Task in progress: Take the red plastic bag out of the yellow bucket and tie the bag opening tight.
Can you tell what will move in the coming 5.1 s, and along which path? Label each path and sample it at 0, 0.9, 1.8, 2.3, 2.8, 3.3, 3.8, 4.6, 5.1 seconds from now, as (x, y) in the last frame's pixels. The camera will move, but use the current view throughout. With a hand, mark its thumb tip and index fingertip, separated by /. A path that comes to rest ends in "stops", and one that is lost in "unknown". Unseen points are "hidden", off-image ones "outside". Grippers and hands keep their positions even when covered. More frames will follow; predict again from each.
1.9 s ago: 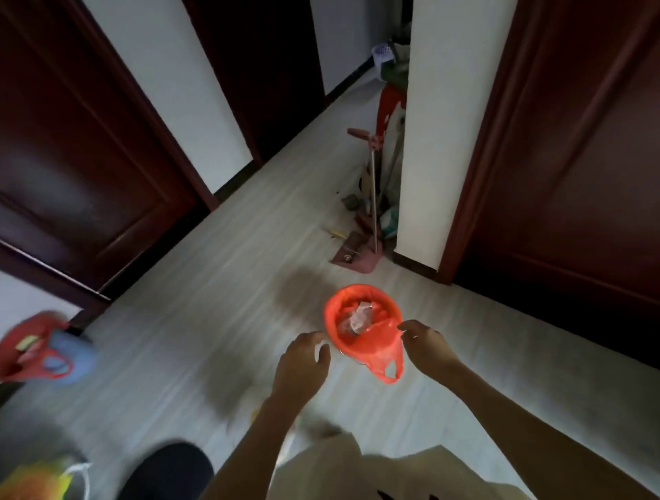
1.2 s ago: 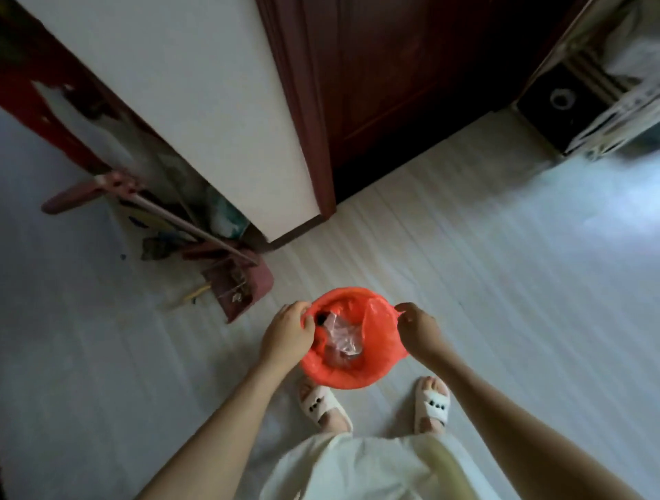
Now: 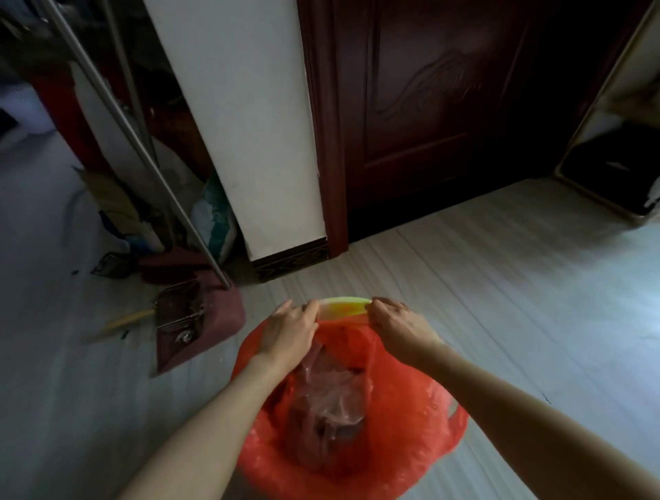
red plastic bag: (345, 407) (346, 403) (342, 384) (344, 366) (345, 365) (342, 364) (349, 365) (343, 373) (338, 383)
left hand: (319, 318)/(317, 307) outside (306, 451)/(304, 437) (311, 467)/(310, 411) (258, 408)/(271, 403) (306, 453)/(292, 402) (316, 422)/(309, 360) (309, 398)/(290, 368) (276, 400)/(291, 394)
right hand: (371, 318)/(370, 313) (403, 498)/(411, 484) (374, 437)/(368, 432) (400, 429)/(390, 406) (434, 350)/(423, 337) (429, 369)/(407, 370) (387, 356)/(380, 323) (399, 373)/(388, 355) (408, 375)/(408, 381)

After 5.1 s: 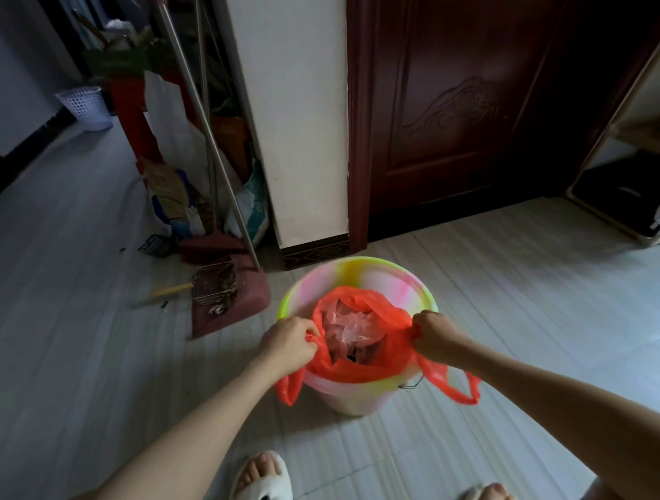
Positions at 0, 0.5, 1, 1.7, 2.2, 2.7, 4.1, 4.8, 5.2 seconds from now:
red plastic bag: (359, 335) (364, 340) (363, 350) (404, 349) (404, 342) (414, 296) outside outside outside
yellow and pink bucket: (356, 335) (356, 335) (366, 345) (419, 342) (416, 339) (406, 355) (537, 377) stops
left hand: (309, 340)/(320, 338) (332, 358)/(339, 349) (318, 362)/(311, 353) (357, 340)/(339, 334) (361, 346)/(356, 340) (340, 301)/(316, 300) outside outside outside
right hand: (417, 333)/(417, 338) (368, 367)/(340, 308) (369, 368)/(357, 361) (441, 332)/(439, 340) (438, 314)/(424, 318) (451, 232)/(439, 223) outside outside outside

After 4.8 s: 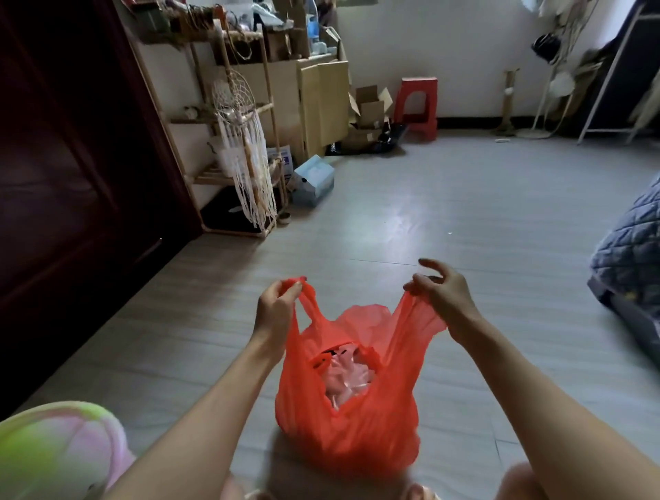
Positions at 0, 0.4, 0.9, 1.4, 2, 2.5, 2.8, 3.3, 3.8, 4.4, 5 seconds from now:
red plastic bag: (351, 397) (349, 391) (348, 391) (349, 393) (347, 381) (344, 383) (341, 385) (341, 381) (340, 389) (348, 391) (345, 385)
left hand: (300, 283)/(309, 279) (310, 314)/(303, 274) (304, 305)/(296, 302) (323, 402)/(330, 324) (310, 335)/(313, 334) (327, 353)/(330, 341) (321, 342)/(323, 335) (320, 342)/(315, 336) (292, 354)/(302, 342) (307, 343)/(318, 344) (296, 357)/(309, 349)
right hand: (414, 279)/(417, 260) (428, 280)/(412, 286) (397, 285)/(389, 274) (399, 386)/(394, 316) (389, 333)/(381, 338) (361, 347)/(365, 339) (365, 354)/(360, 348) (371, 340)/(364, 336) (371, 346)/(366, 346) (379, 339)/(369, 345) (370, 363)/(365, 358)

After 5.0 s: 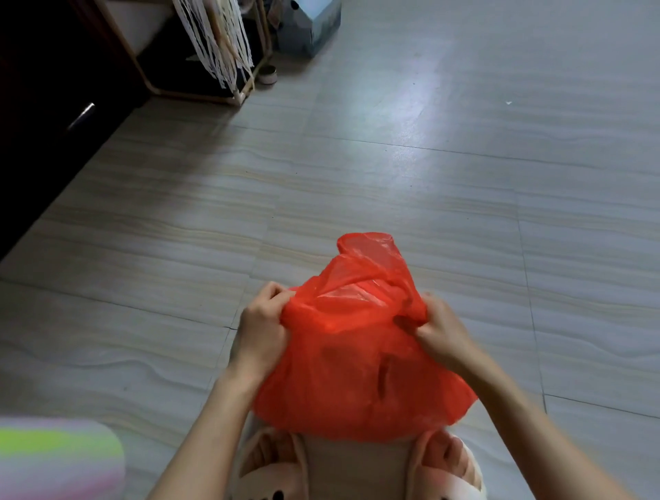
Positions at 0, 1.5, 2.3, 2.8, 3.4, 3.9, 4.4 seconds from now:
red plastic bag: (359, 356) (361, 364) (360, 374) (360, 374) (356, 379) (356, 383) (355, 385)
left hand: (281, 311)/(302, 296) (342, 299)/(357, 286) (338, 286)/(349, 297) (361, 308)/(372, 290) (325, 279)/(354, 304) (328, 286)/(359, 292) (308, 280)/(324, 319)
right hand: (399, 319)/(392, 316) (371, 298)/(347, 293) (377, 289)/(383, 307) (362, 309)/(350, 255) (342, 318)/(342, 284) (358, 330)/(345, 328) (347, 319)/(337, 298)

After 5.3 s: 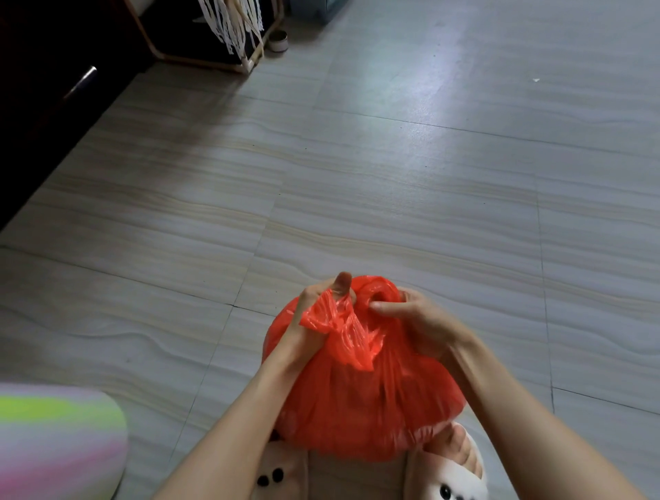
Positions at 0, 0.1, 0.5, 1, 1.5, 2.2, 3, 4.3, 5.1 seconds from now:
red plastic bag: (364, 376) (361, 375) (363, 375) (360, 373) (363, 356) (364, 362) (352, 364) (360, 371) (360, 378)
left hand: (348, 283)/(343, 307) (337, 295)/(334, 312) (369, 286)/(360, 317) (337, 277)/(353, 297) (265, 299)/(272, 320) (311, 358)/(332, 323) (332, 279)/(348, 290) (372, 315)/(379, 291) (331, 276)/(361, 324)
right hand: (362, 312)/(351, 300) (363, 308)/(355, 299) (369, 281)/(365, 278) (400, 272)/(391, 256) (464, 306)/(482, 288) (457, 281)/(451, 276) (383, 257)/(377, 267) (379, 293)/(364, 294) (373, 279)/(349, 286)

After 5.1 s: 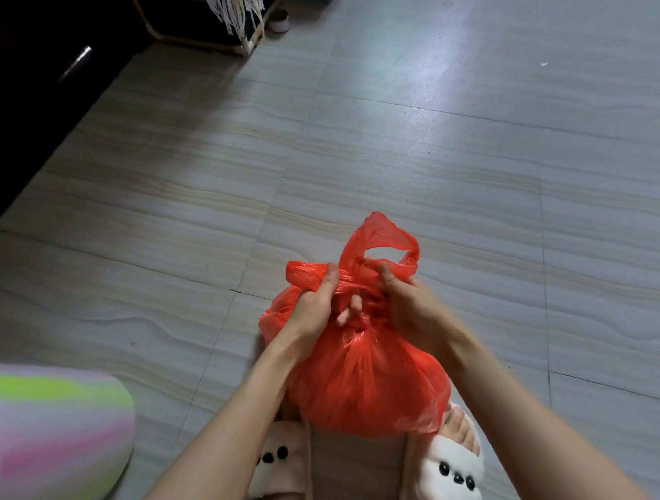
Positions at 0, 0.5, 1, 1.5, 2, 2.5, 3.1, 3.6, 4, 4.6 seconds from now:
red plastic bag: (363, 359) (361, 357) (362, 353) (359, 354) (358, 353) (355, 349) (348, 349) (345, 358) stops
left hand: (336, 259)/(365, 307) (323, 256)/(367, 292) (362, 278)/(352, 287) (338, 261)/(364, 274) (362, 284)/(368, 283) (351, 294)/(361, 290) (361, 310)/(356, 298) (338, 291)/(336, 292) (338, 302)/(341, 300) (292, 308)/(290, 315)
right hand: (377, 263)/(353, 270) (404, 257)/(398, 284) (408, 262)/(393, 263) (418, 255)/(417, 262) (384, 291)/(374, 299) (393, 268)/(377, 275) (357, 297)/(341, 292) (354, 301)/(346, 294) (371, 301)/(372, 307) (395, 311)/(394, 310)

